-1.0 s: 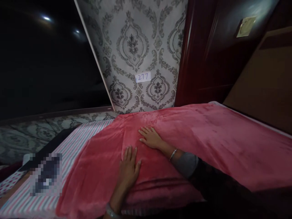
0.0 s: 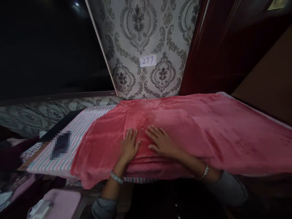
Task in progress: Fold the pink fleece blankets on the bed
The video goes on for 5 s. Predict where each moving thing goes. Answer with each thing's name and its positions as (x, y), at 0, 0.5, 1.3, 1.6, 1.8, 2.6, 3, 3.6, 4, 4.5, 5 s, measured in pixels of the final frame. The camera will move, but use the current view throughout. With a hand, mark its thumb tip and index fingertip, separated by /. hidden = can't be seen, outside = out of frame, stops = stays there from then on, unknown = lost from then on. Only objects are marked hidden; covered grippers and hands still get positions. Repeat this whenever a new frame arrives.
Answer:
folded pink fleece blanket: (161, 133) (161, 133) (161, 133) (161, 133) (161, 133) (161, 133) (161, 133) (161, 135) (174, 106) (163, 134) (160, 136)
left hand: (138, 140)/(136, 130) (137, 144)/(137, 134) (144, 124)/(146, 117) (136, 115)/(135, 112) (145, 118)/(146, 113) (147, 117)/(144, 112) (138, 143)/(139, 133) (126, 157)/(132, 146) (114, 104)/(114, 93) (137, 102)/(136, 98) (150, 118)/(146, 113)
right hand: (149, 144)/(147, 131) (147, 153)/(141, 140) (145, 162)/(136, 152) (144, 161)/(136, 150) (141, 160)/(133, 149) (140, 160)/(133, 150) (164, 143)/(160, 132) (199, 156)/(189, 142) (225, 95)/(221, 83) (185, 98)/(183, 94) (169, 118)/(168, 112)

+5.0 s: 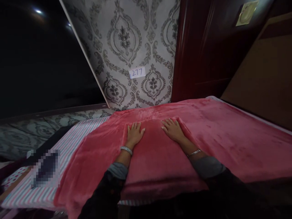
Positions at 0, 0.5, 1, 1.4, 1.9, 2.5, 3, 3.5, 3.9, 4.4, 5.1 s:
left hand: (144, 130)/(140, 124) (132, 131)/(128, 126) (151, 126)/(153, 123) (151, 129)/(154, 125) (160, 126)/(162, 121) (169, 127)/(170, 121) (163, 126)/(166, 123) (145, 132)/(148, 128) (145, 133)/(149, 128) (136, 132)/(139, 127) (144, 127)/(147, 123)
right hand: (163, 128)/(162, 122) (178, 127)/(177, 121) (151, 140)/(146, 133) (154, 155)/(147, 145) (176, 161)/(166, 149) (185, 182)/(174, 162) (178, 187)/(166, 164) (137, 166)/(130, 156) (146, 205)/(132, 188) (125, 173)/(119, 159) (150, 161)/(142, 153)

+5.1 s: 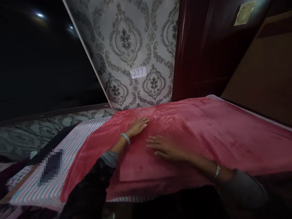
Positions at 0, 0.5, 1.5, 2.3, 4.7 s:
left hand: (146, 125)/(149, 121) (157, 127)/(159, 122) (180, 124)/(180, 119) (155, 127)/(155, 121) unknown
right hand: (153, 156)/(144, 149) (167, 174)/(155, 160) (193, 182)/(182, 160) (162, 132)/(158, 125) (172, 115)/(173, 113)

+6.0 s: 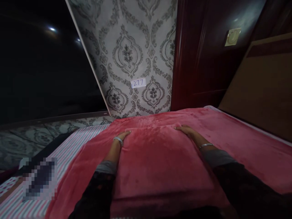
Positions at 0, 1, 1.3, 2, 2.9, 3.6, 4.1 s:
folded pink fleece blanket: (157, 157) (160, 146) (161, 149) (158, 150) stops
left hand: (132, 131)/(130, 133) (119, 163)/(122, 159) (121, 173)/(124, 170) (150, 158)/(146, 144) (154, 156)/(151, 144) (152, 133)/(151, 126) (149, 131)/(146, 127)
right hand: (174, 127)/(176, 128) (203, 153)/(197, 144) (213, 169)/(204, 157) (172, 153)/(170, 142) (162, 145)/(160, 137) (166, 128)/(165, 122) (160, 131)/(159, 127)

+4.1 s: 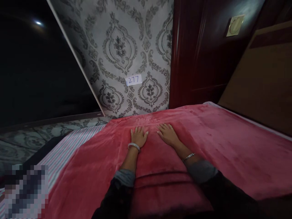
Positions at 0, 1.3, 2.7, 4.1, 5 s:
left hand: (147, 132)/(144, 127) (136, 138)/(134, 132) (133, 161)/(129, 149) (133, 144)/(130, 136) (131, 130)/(129, 126)
right hand: (158, 131)/(157, 126) (156, 135)/(156, 128) (190, 152)/(188, 141) (157, 148)/(153, 139) (149, 152)/(144, 144)

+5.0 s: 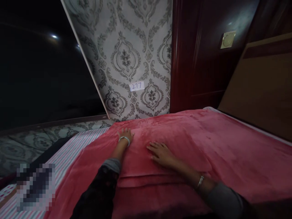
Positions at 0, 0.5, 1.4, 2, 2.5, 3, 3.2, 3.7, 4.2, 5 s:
left hand: (134, 132)/(131, 129) (149, 134)/(149, 129) (149, 148)/(147, 139) (139, 179)/(136, 161) (125, 180)/(127, 165) (121, 183)/(126, 168) (148, 176)/(149, 159) (151, 183)/(153, 165) (121, 180)/(124, 165) (120, 177)/(123, 166)
right hand: (151, 153)/(146, 146) (154, 134)/(154, 129) (168, 146)/(167, 138) (196, 169)/(193, 155) (202, 175)/(198, 158) (209, 175)/(201, 160) (179, 167)/(173, 152) (175, 176)/(171, 160) (203, 173)/(195, 158) (202, 172)/(194, 159)

